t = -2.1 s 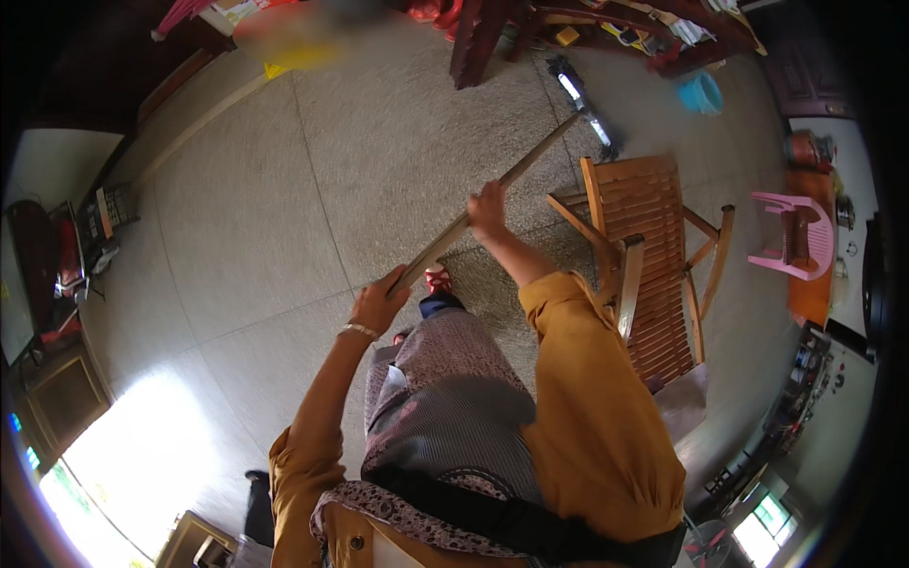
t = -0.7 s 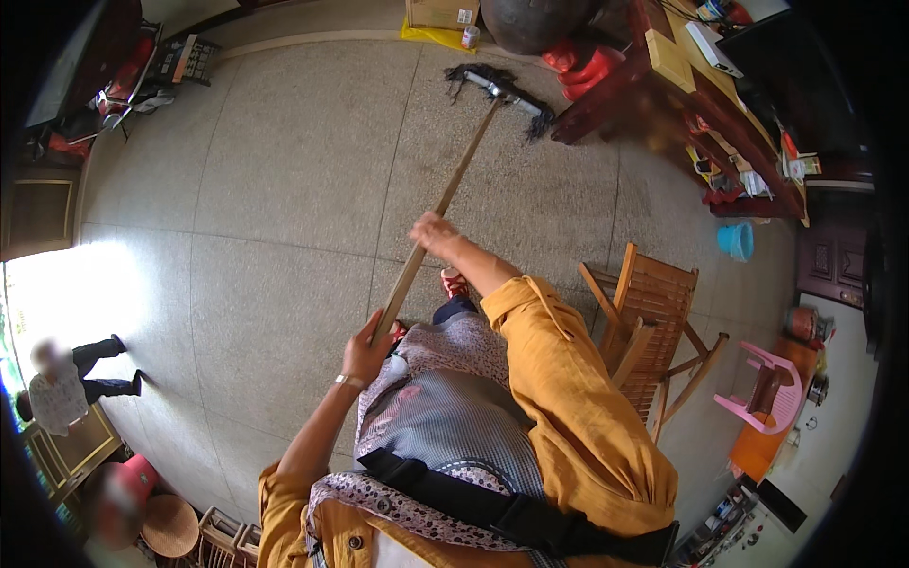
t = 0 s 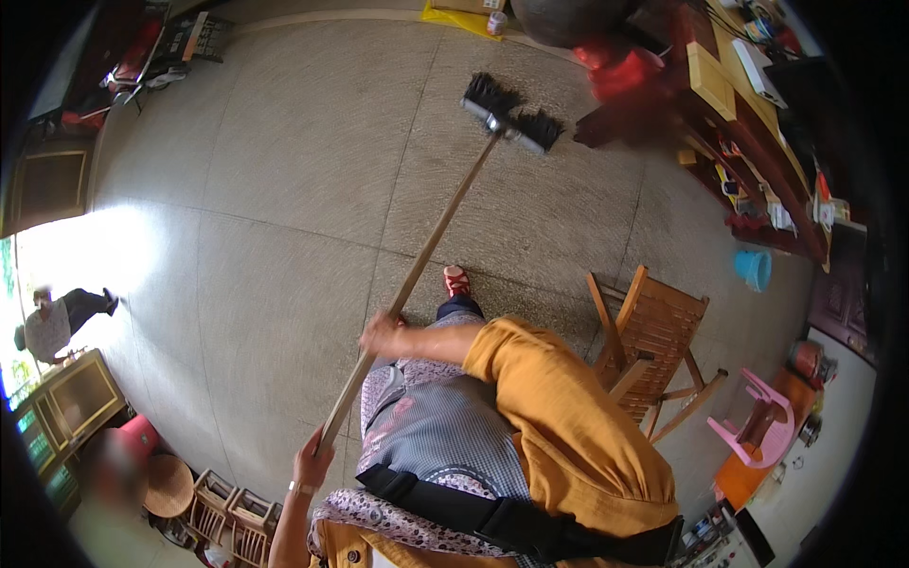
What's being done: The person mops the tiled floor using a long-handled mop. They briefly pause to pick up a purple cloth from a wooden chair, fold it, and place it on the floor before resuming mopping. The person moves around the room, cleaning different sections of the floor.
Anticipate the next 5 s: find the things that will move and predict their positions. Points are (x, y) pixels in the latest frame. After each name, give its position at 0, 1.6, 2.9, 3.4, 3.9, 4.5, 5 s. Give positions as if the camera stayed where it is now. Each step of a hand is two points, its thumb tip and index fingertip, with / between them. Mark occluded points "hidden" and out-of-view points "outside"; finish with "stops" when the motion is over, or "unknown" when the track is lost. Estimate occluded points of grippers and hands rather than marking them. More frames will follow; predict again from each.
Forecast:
long-handled string mop: (426, 254) (366, 380) (362, 405) (344, 407) (323, 212) (325, 159) (295, 102)
left hand: (333, 449)/(323, 425) (347, 531)/(339, 520) (338, 545)/(331, 538) outside/(348, 563) (311, 372)/(312, 371) (290, 356)/(297, 365) (229, 264)/(236, 253)
right hand: (373, 347)/(375, 345) (365, 440)/(362, 435) (365, 444)/(370, 443) (359, 480)/(359, 476) (336, 251)/(338, 244) (316, 245)/(321, 242) (288, 192)/(289, 194)

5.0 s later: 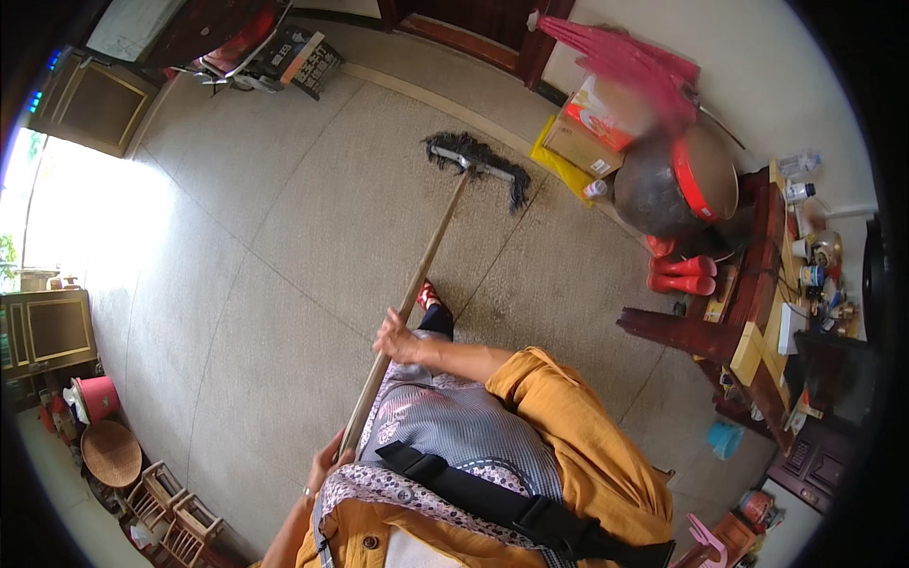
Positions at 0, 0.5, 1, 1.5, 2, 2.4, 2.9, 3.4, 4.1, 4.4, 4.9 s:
long-handled string mop: (423, 270) (449, 145) (409, 174) (402, 80) (411, 86) (478, 212) (465, 180) (386, 100) (502, 278) (562, 349) (449, 254)
left hand: (350, 449)/(349, 430) (398, 251)/(395, 238) (347, 358)/(346, 345) (425, 132)/(414, 138) (460, 153)/(444, 159) (582, 380)/(557, 380) (591, 303)/(567, 305) (442, 132)/(433, 141) (658, 436)/(643, 436) (737, 481)/(721, 485) (599, 363)/(587, 364)
right hand: (382, 345)/(382, 346) (434, 188)/(436, 182) (385, 280)/(387, 286) (407, 128)/(410, 129) (423, 131)/(418, 129) (535, 318)/(532, 318) (526, 242)/(525, 246) (415, 126)/(398, 126) (568, 357)/(562, 356) (649, 404)/(645, 413) (507, 292)/(504, 294)

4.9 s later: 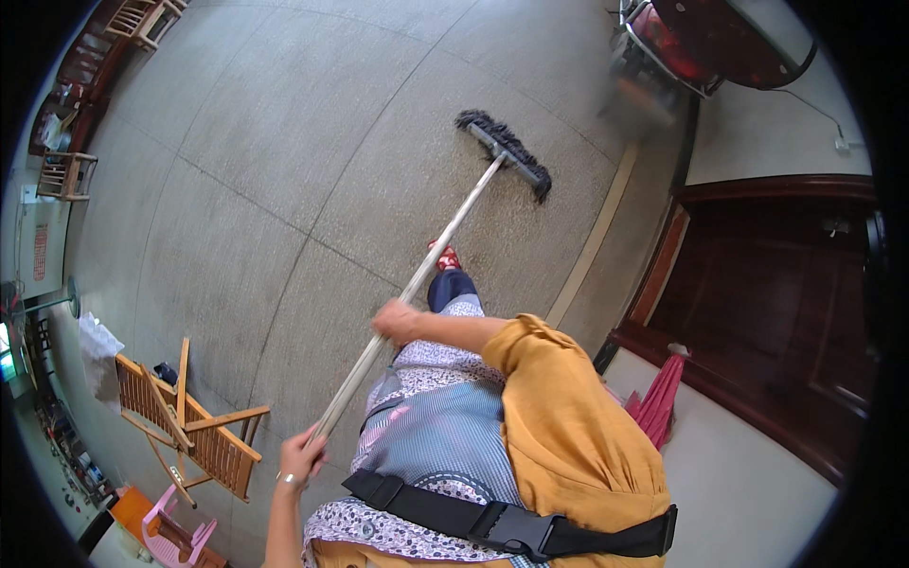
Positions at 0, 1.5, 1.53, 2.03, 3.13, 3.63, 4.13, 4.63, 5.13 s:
long-handled string mop: (423, 270) (298, 392) (298, 394) (315, 293) (308, 151) (229, 358) (233, 302) (215, 217) (232, 331)
left hand: (324, 439)/(324, 426) outside outside (271, 483)/(282, 479) (239, 310)/(244, 300) (212, 555)/(215, 549) (244, 473)/(245, 464) (230, 347)/(224, 339) (244, 509)/(241, 501)
right hand: (389, 331)/(387, 329) (293, 463)/(290, 458) (293, 469)/(289, 464) (325, 345)/(323, 344) (310, 201)/(301, 193) (248, 437)/(247, 439) (262, 351)/(260, 350) (244, 257)/(242, 248) (269, 425)/(262, 415)

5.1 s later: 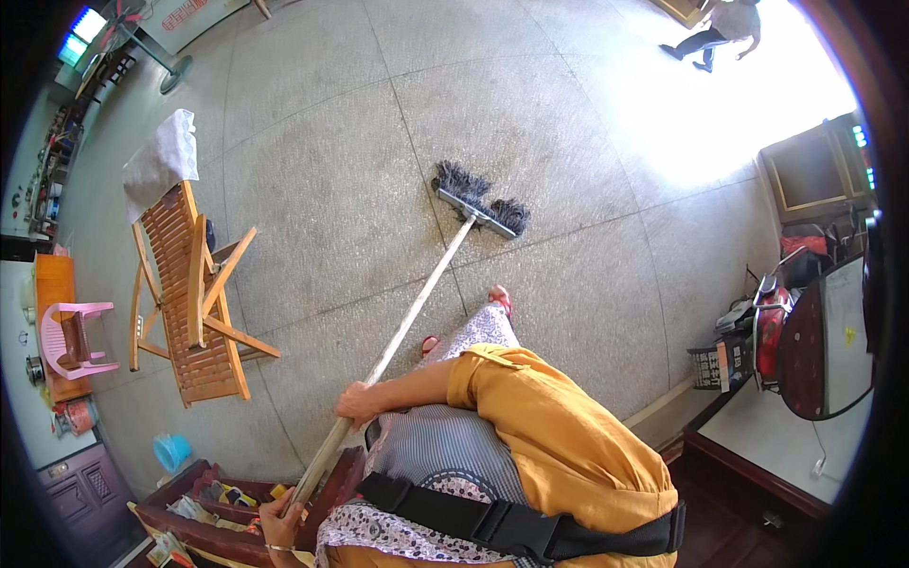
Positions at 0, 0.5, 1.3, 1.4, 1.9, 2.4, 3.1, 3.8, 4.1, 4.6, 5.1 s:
long-handled string mop: (399, 334) (469, 198) (564, 120) (548, 134) (481, 214) (575, 171) (677, 143) (583, 259) (606, 268) (726, 223) (747, 235)
left hand: (301, 504)/(293, 489) (354, 323)/(347, 315) (518, 174)/(506, 162) (477, 205)/(465, 193) (275, 288)/(278, 277) (473, 212)/(465, 202) (663, 162)/(651, 154) (459, 301)/(446, 279) (497, 333)/(491, 307) (697, 238)/(687, 231) (725, 255)/(717, 247)
right hand: (359, 430)/(354, 415) (414, 265)/(415, 258) (531, 151)/(534, 145) (506, 177)/(511, 168) (401, 268)/(403, 262) (518, 203)/(519, 202) (650, 158)/(649, 155) (518, 274)/(524, 276) (550, 294)/(553, 296) (697, 255)/(703, 238) (714, 273)/(725, 260)

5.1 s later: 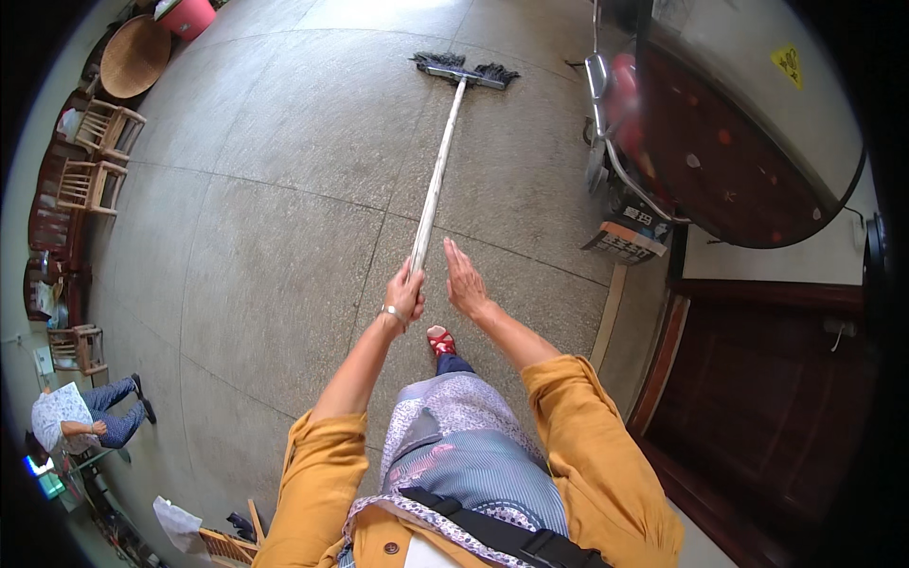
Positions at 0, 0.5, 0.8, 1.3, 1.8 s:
long-handled string mop: (440, 165) (422, 359) (428, 462) (494, 380) (550, 202)
left hand: (422, 271)/(412, 257) (391, 543)/(378, 519) outside (446, 540)/(436, 523) (553, 307)/(536, 292)
right hand: (454, 274)/(448, 243) (415, 401)/(416, 400) (406, 505)/(410, 502) (482, 408)/(483, 404) (539, 228)/(538, 219)

